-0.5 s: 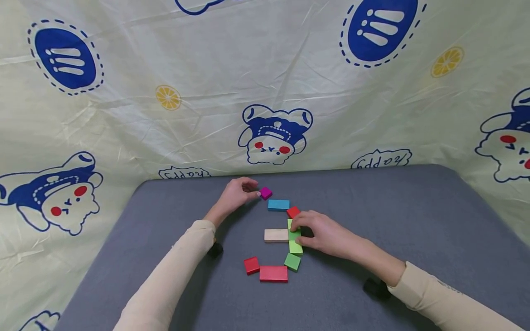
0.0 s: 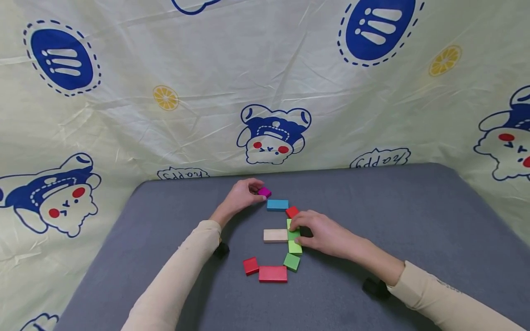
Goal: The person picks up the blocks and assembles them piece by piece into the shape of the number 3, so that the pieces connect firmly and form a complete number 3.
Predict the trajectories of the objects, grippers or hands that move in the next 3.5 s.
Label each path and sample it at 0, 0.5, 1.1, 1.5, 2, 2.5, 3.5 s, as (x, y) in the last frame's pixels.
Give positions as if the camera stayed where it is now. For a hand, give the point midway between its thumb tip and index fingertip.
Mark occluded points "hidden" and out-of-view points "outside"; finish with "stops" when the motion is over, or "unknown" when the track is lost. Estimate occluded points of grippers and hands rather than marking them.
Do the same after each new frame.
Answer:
purple cube block: (264, 192) (264, 193) (262, 194) (258, 195) (258, 201) stops
left hand: (274, 191) (276, 192) (273, 194) (269, 195) (269, 201) stops

